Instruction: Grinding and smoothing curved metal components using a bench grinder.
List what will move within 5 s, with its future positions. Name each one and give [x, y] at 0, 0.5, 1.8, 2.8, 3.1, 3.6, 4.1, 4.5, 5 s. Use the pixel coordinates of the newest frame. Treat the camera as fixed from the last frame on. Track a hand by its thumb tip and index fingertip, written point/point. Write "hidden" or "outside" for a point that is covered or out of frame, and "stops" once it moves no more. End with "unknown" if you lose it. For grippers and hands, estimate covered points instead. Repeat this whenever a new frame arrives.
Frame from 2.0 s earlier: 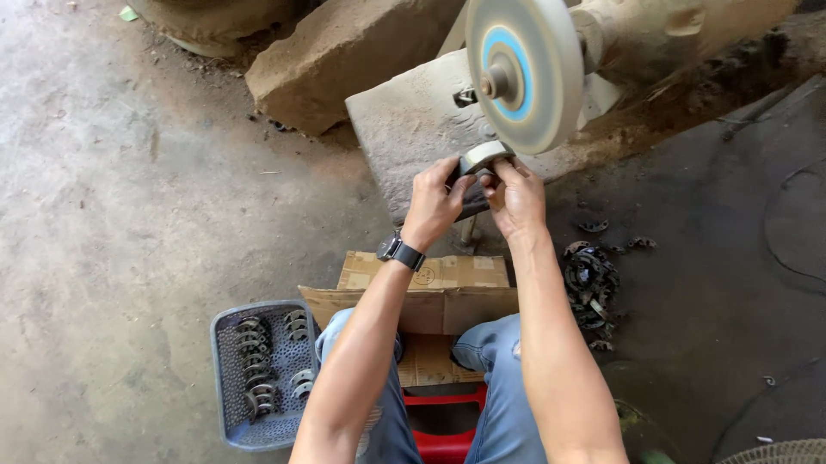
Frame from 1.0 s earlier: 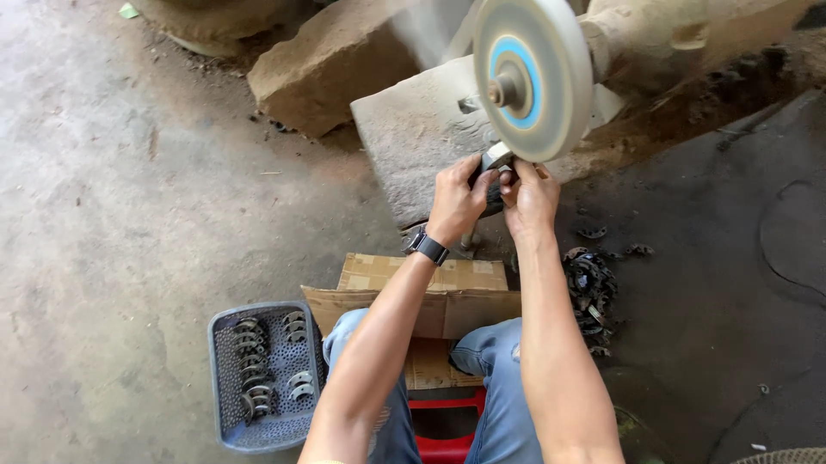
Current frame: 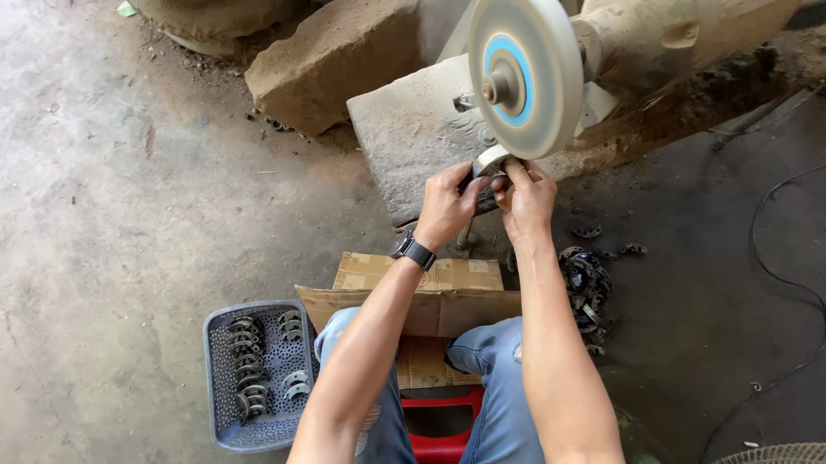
curved metal clutch shoe: [490, 159] [489, 159] [485, 162] [474, 161] [477, 155] [483, 160] [479, 162] [478, 157] [476, 154]
left hand: [483, 179]/[477, 175] [475, 182]/[467, 175] [477, 182]/[472, 174] [467, 178]/[462, 174] [462, 178]/[457, 167] [472, 183]/[466, 175] [468, 185]/[462, 177] [467, 181]/[463, 174] [464, 178]/[462, 166]
right hand: [508, 156]/[503, 151] [501, 159]/[495, 157] [501, 159]/[497, 153] [493, 156]/[490, 152] [490, 156]/[486, 153] [498, 158]/[493, 156] [496, 160]/[491, 155] [494, 156]/[489, 151] [492, 152]/[487, 149]

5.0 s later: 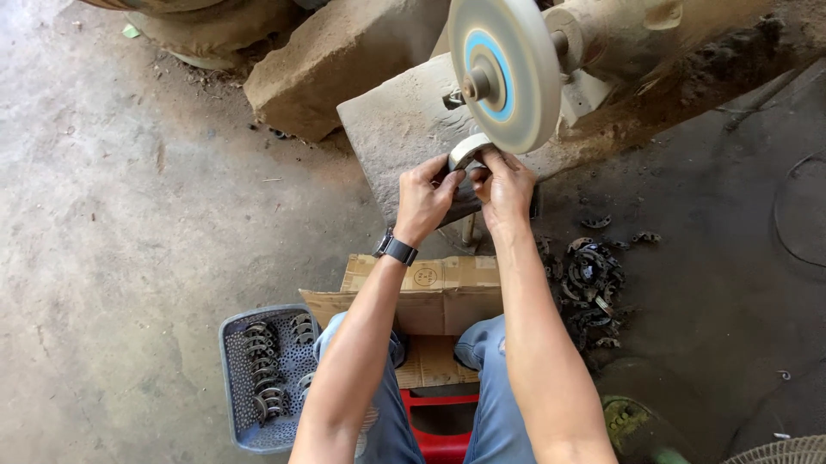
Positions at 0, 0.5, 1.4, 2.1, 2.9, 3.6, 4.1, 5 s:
curved metal clutch shoe: [470, 148] [468, 152] [461, 147] [464, 147] [468, 149] [467, 158] [488, 158] [489, 153]
left hand: [458, 173]/[456, 161] [459, 176]/[455, 167] [451, 170]/[449, 157] [453, 170]/[450, 162] [452, 173]/[448, 160] [451, 176]/[444, 157] [477, 164]/[469, 158] [481, 158]/[471, 150]
right hand: [486, 146]/[482, 143] [485, 149]/[480, 146] [476, 150]/[472, 146] [477, 154]/[472, 146] [480, 161]/[475, 150] [483, 162]/[479, 154] [511, 159]/[504, 154] [516, 155]/[507, 149]

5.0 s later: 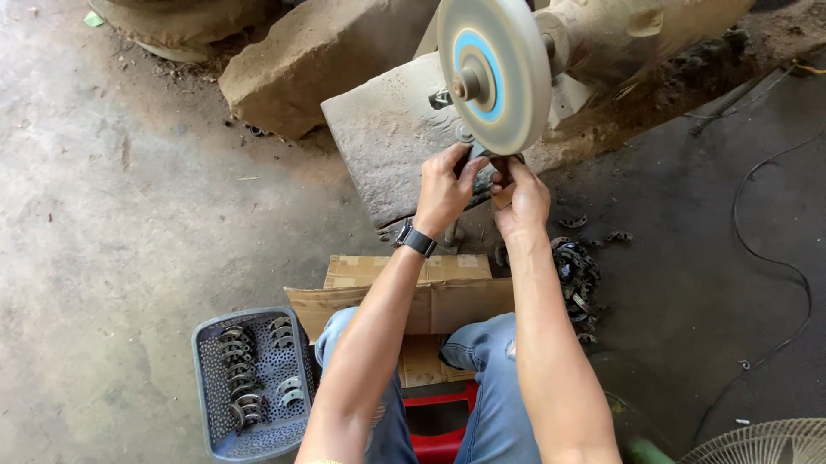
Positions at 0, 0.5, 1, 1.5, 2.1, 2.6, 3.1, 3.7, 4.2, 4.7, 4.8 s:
curved metal clutch shoe: [489, 153] [486, 152] [503, 153] [496, 147] [489, 149] [488, 148] [489, 156] [491, 153] [474, 148] [484, 144] [478, 141]
left hand: [483, 158]/[473, 150] [477, 161]/[467, 156] [494, 161]/[484, 155] [489, 153]/[483, 144] [482, 157]/[473, 151] [482, 156]/[473, 149] [480, 167]/[472, 162] [484, 160]/[475, 156] [461, 168]/[453, 165] [477, 161]/[470, 159] [467, 162]/[461, 155]
right hand: [515, 156]/[506, 150] [509, 158]/[501, 155] [526, 156]/[517, 153] [521, 151]/[514, 146] [511, 155]/[504, 154] [511, 156]/[504, 153] [515, 151]/[511, 144] [517, 148]/[511, 143] [490, 149]/[485, 143] [506, 143]/[505, 137] [496, 141]/[491, 134]

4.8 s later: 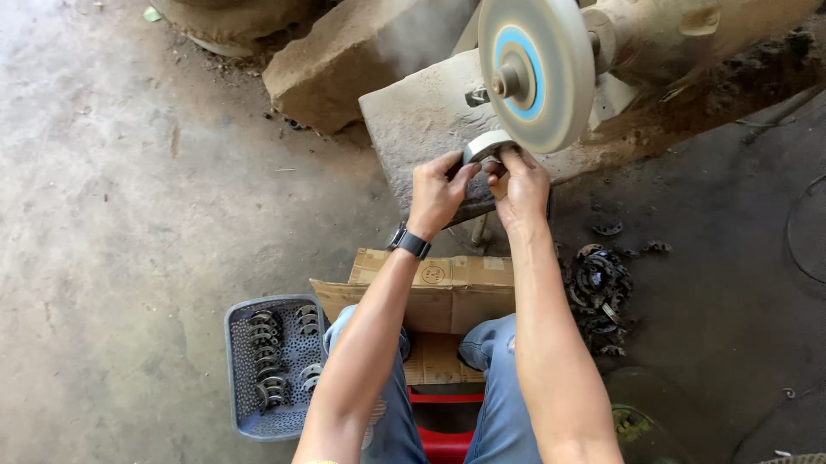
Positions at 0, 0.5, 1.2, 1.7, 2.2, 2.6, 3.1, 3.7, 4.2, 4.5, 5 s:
left hand: [475, 165]/[469, 159] [487, 168]/[479, 165] [484, 170]/[478, 158] [475, 177]/[469, 170] [477, 169]/[473, 164] [482, 169]/[476, 162] [480, 178]/[473, 179] [477, 175]/[471, 175] [468, 176]/[464, 173] [470, 176]/[461, 174] [458, 172]/[452, 161]
right hand: [505, 144]/[500, 137] [520, 151]/[516, 145] [518, 155]/[514, 149] [508, 156]/[504, 149] [509, 150]/[505, 143] [512, 151]/[509, 145] [509, 149]/[506, 144] [505, 148]/[502, 143] [499, 152]/[495, 147] [502, 149]/[497, 143] [494, 151]/[487, 144]

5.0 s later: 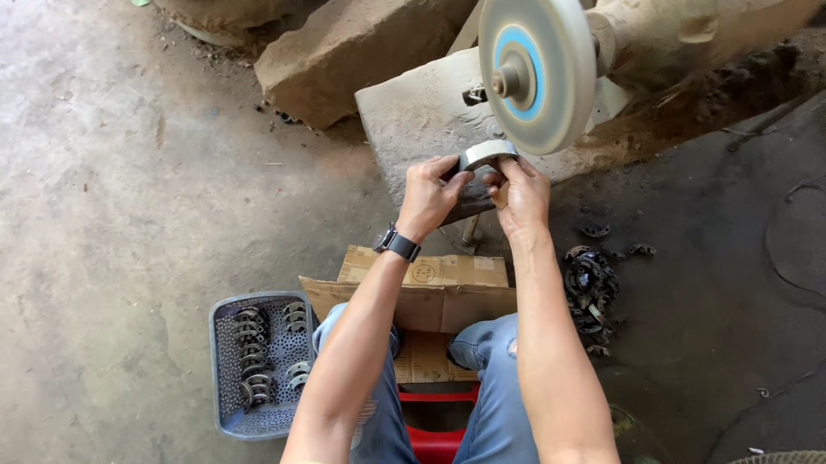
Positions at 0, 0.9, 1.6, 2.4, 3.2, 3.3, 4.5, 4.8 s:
curved metal clutch shoe: [487, 153] [445, 179] [416, 358] [417, 405] [424, 401] [424, 406] [503, 162] [501, 164]
small brown friction lining: hidden hidden hidden [428, 403] [416, 403] [414, 415] hidden hidden
left hand: [468, 173]/[463, 162] [427, 210]/[427, 189] [351, 397]/[391, 368] [412, 414]/[405, 380] [385, 401]/[402, 366] [384, 402]/[401, 366] [488, 179]/[481, 180] [497, 176]/[489, 174]
right hand: [504, 154]/[498, 147] [466, 180]/[456, 174] [450, 315]/[437, 303] [457, 423]/[439, 392] [447, 420]/[420, 383] [442, 432]/[411, 395] [521, 165]/[515, 166] [526, 166]/[517, 163]

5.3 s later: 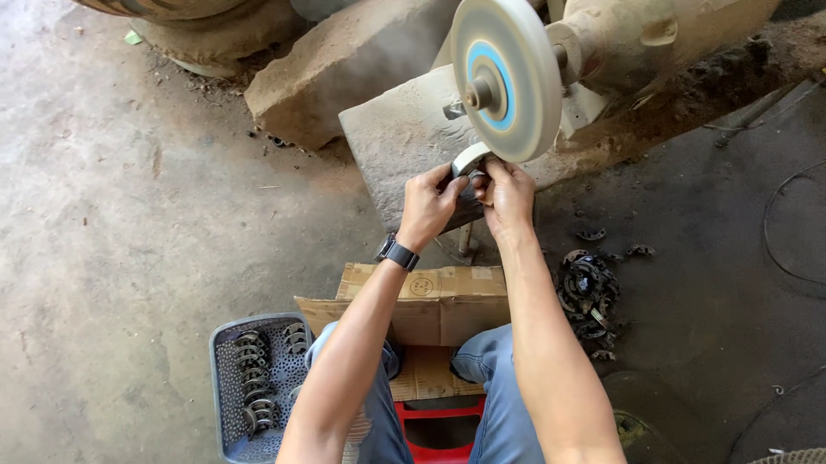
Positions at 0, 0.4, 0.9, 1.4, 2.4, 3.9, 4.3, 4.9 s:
curved metal clutch shoe: [471, 157] [466, 163] [469, 160] [471, 157] [474, 161] [463, 155] [487, 163] [479, 163]
small brown friction lining: hidden [486, 198] [486, 198] [489, 196] [491, 200] [485, 196] [502, 203] [496, 204]
left hand: [462, 179]/[459, 171] [459, 184]/[453, 174] [458, 184]/[453, 172] [457, 182]/[451, 168] [463, 188]/[458, 175] [457, 173]/[453, 158] [474, 173]/[470, 158] [465, 173]/[461, 158]
right hand: [490, 156]/[483, 156] [488, 159]/[481, 158] [487, 157]/[479, 156] [487, 156]/[479, 154] [490, 158]/[483, 157] [488, 158]/[481, 154] [505, 166]/[498, 164] [496, 168]/[490, 165]

